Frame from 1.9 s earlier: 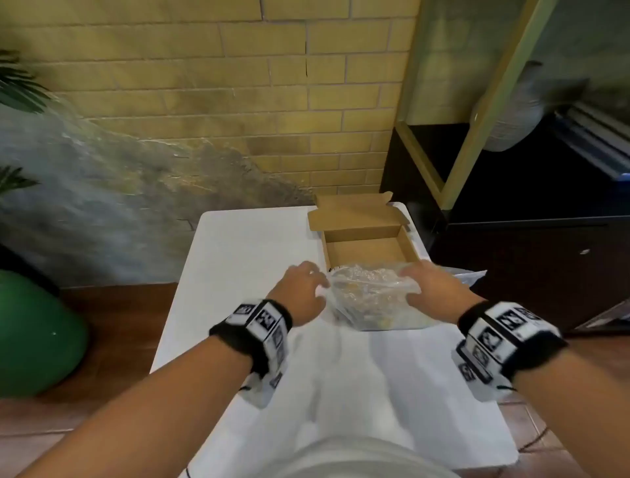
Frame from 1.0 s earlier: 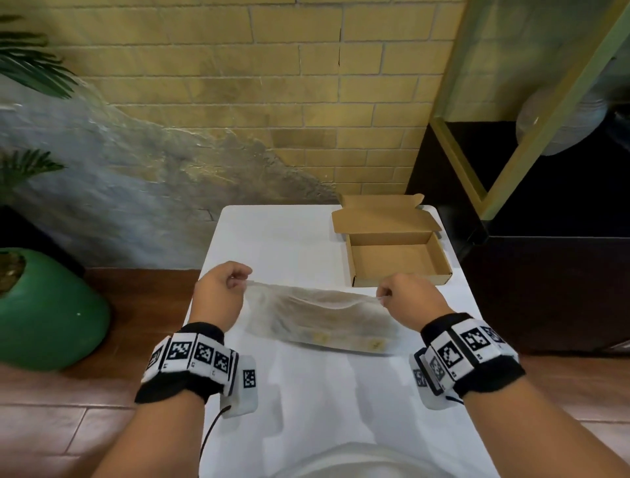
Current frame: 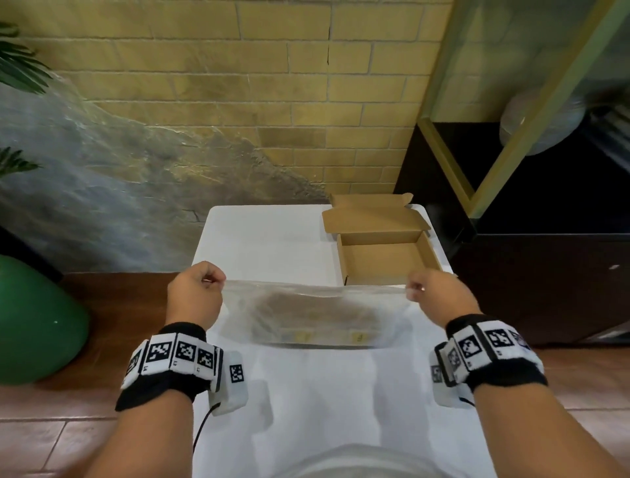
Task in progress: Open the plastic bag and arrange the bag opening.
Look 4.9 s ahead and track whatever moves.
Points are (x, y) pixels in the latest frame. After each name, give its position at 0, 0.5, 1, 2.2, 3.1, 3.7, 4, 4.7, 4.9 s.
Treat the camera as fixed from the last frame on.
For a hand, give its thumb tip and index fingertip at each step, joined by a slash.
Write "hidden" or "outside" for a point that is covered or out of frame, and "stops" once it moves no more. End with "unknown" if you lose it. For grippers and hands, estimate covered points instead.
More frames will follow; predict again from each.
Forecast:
clear plastic bag of packets: (317, 316) (327, 319) (332, 314) (339, 330) (343, 331) (343, 323) stops
left hand: (211, 282)/(224, 282) (267, 300)/(267, 296) (264, 296)/(278, 278) (265, 298)/(261, 298) (285, 307)/(278, 315) (278, 308)/(266, 306) (271, 305)/(273, 305) (275, 291)/(276, 298) (282, 316)/(284, 309)
right hand: (418, 293)/(410, 298) (398, 290)/(399, 280) (398, 298)/(393, 304) (413, 319)/(417, 314) (417, 304)/(426, 313) (406, 302)/(417, 305) (407, 308)/(410, 313) (416, 301)/(412, 298) (406, 307)/(408, 307)

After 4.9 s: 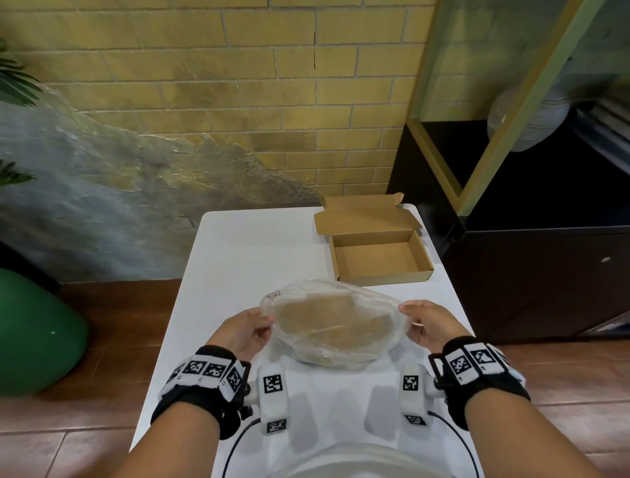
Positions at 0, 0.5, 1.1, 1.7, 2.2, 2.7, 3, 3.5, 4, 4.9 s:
clear plastic bag of packets: (335, 324) (331, 320) (326, 326) (301, 316) (280, 299) (246, 240) (254, 248) (262, 291) (262, 300) (249, 285)
open brown cardboard box: (375, 245) (375, 245) (375, 245) (375, 245) (375, 245) (375, 245) (374, 245) (372, 274) (364, 282) (355, 277)
left hand: (274, 318)/(275, 312) (252, 317)/(255, 315) (253, 299)/(243, 315) (289, 326)/(290, 338) (254, 305)/(259, 306) (278, 297)/(276, 299) (275, 314)/(293, 313) (284, 360)/(263, 365) (281, 334)/(287, 338) (249, 306)/(265, 302)
right hand: (397, 306)/(399, 306) (411, 307)/(405, 296) (396, 308)/(397, 314) (344, 305)/(336, 304) (334, 304)/(319, 281) (332, 295)/(329, 269) (375, 308)/(364, 279) (360, 340)/(347, 312) (360, 347)/(346, 323) (346, 340)/(336, 316)

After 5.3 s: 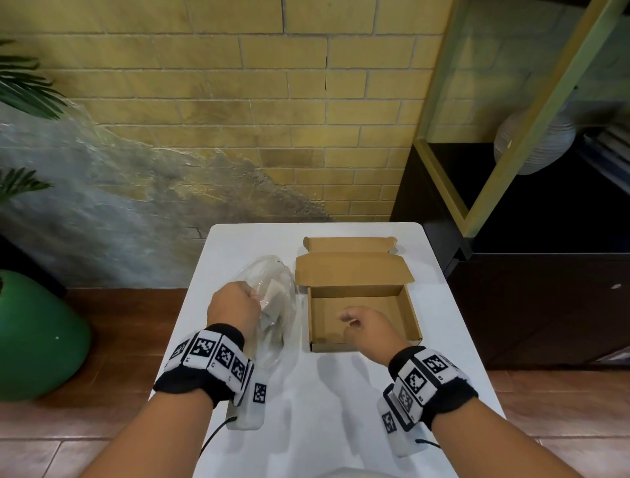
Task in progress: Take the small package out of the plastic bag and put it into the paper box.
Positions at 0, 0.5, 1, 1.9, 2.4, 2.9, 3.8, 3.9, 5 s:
bunch of small clear packets with yellow labels: (270, 299) (321, 268) (342, 272) (339, 273) (353, 269) (351, 275) (357, 279) (360, 283) (361, 328)
small clear packet with yellow label: hidden hidden hidden (305, 279) (268, 285) (260, 330) stops
left hand: (249, 297)/(258, 299) (303, 282)/(311, 285) (325, 281)/(313, 260) (316, 280)/(317, 271) (271, 284)/(250, 269) (252, 297)/(241, 282) (326, 290)/(318, 263) (326, 295)/(331, 283) (339, 326)/(342, 319)
right hand: (345, 328)/(334, 313) (314, 264)/(297, 277) (334, 283)/(334, 282) (335, 277)/(332, 272) (343, 278)/(342, 273) (342, 287)/(342, 282) (375, 283)/(372, 279) (381, 290)/(374, 279) (393, 322)/(388, 328)

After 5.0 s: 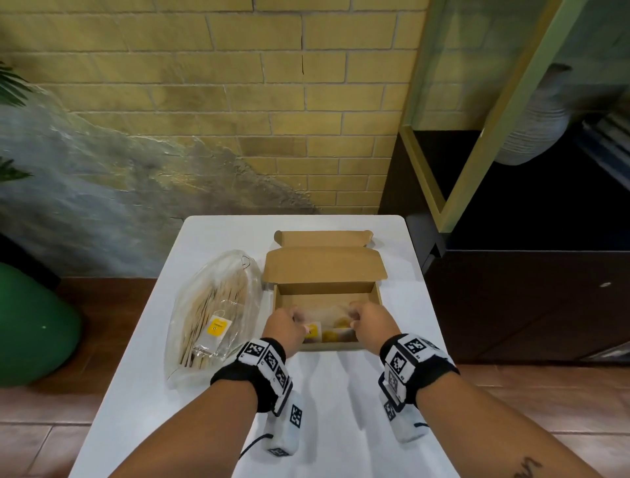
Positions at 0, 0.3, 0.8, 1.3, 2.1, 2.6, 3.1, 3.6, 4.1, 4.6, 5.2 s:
bunch of small clear packets with yellow labels: (327, 326) (325, 294) (331, 307) (331, 295) (329, 292) (328, 291) (319, 295) stops
bunch of small clear packets with yellow labels: hidden hidden hidden hidden hidden hidden hidden hidden (223, 305) (245, 240) (294, 251)
left hand: (302, 325)/(307, 317) (287, 280)/(298, 276) (300, 294)/(307, 288) (290, 284)/(306, 277) (284, 278)/(292, 281) (284, 276)/(289, 267) (242, 282)/(238, 269) (221, 328)/(216, 321) (200, 313)/(208, 303) (232, 262)/(236, 244) (277, 247)/(266, 226)
right hand: (358, 322)/(351, 328) (369, 289)/(364, 296) (360, 304)/(348, 301) (369, 283)/(355, 285) (372, 279)/(360, 281) (372, 276)/(365, 269) (383, 314)/(373, 293) (388, 338)/(377, 326) (372, 327)/(362, 307) (261, 323)/(271, 249) (304, 260)/(303, 252)

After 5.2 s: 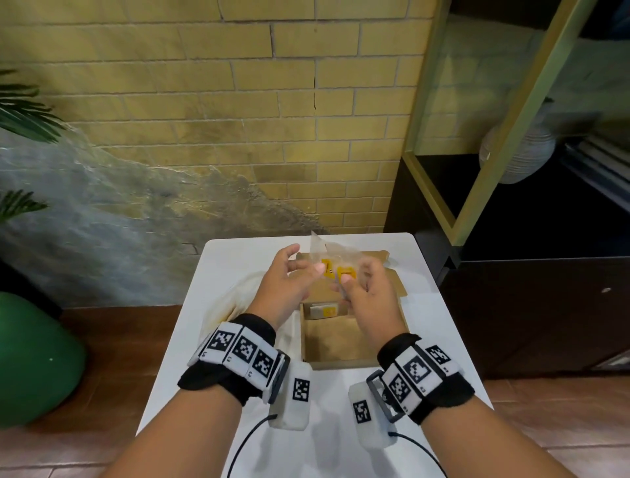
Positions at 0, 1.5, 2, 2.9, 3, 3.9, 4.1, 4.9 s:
bunch of small clear packets with yellow labels: (334, 264) (323, 286) (317, 296) (318, 269) (321, 270) (353, 338) (351, 339) (355, 329)
left hand: (320, 260)/(305, 243) (245, 334)/(244, 328) (235, 311)/(238, 318) (303, 274)/(294, 255) (306, 276)/(305, 263) (328, 341)/(338, 332) (331, 343)/(334, 333) (320, 315)/(330, 317)
right hand: (343, 272)/(344, 264) (337, 295)/(326, 280) (336, 302)/(323, 260) (324, 276)/(319, 275) (324, 279)/(322, 281) (372, 342)/(368, 337) (372, 339)/(365, 335) (387, 324)/(375, 322)

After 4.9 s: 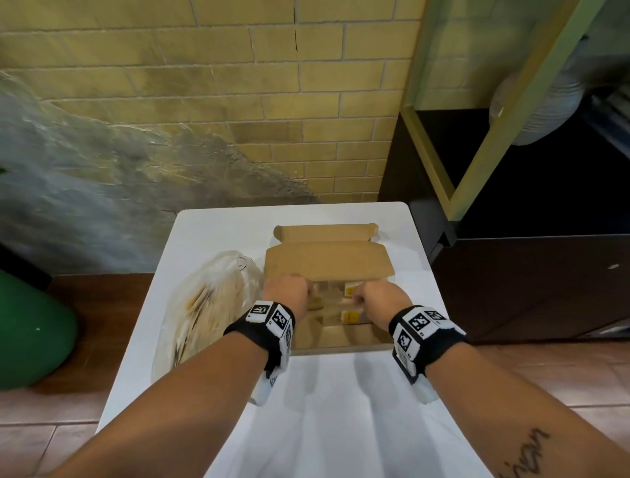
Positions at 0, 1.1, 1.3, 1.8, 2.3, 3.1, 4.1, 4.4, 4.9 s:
bunch of small clear packets with yellow labels: (335, 312) (334, 297) (333, 297) (332, 296) (332, 299) (327, 301) (322, 299) stops
left hand: (297, 298)/(308, 299) (285, 283)/(289, 286) (284, 283)/(288, 285) (283, 283)/(291, 273) (289, 312)/(296, 307) (302, 326)/(311, 317) (288, 324)/(296, 313) (288, 321)/(296, 312) (298, 334)/(302, 321)
right hand: (369, 307)/(357, 304) (383, 285)/(372, 285) (383, 285)/(372, 283) (382, 284)/(373, 277) (371, 320)/(361, 309) (358, 302)/(345, 272) (359, 292)/(345, 272) (361, 292)/(343, 268) (362, 291)/(342, 267)

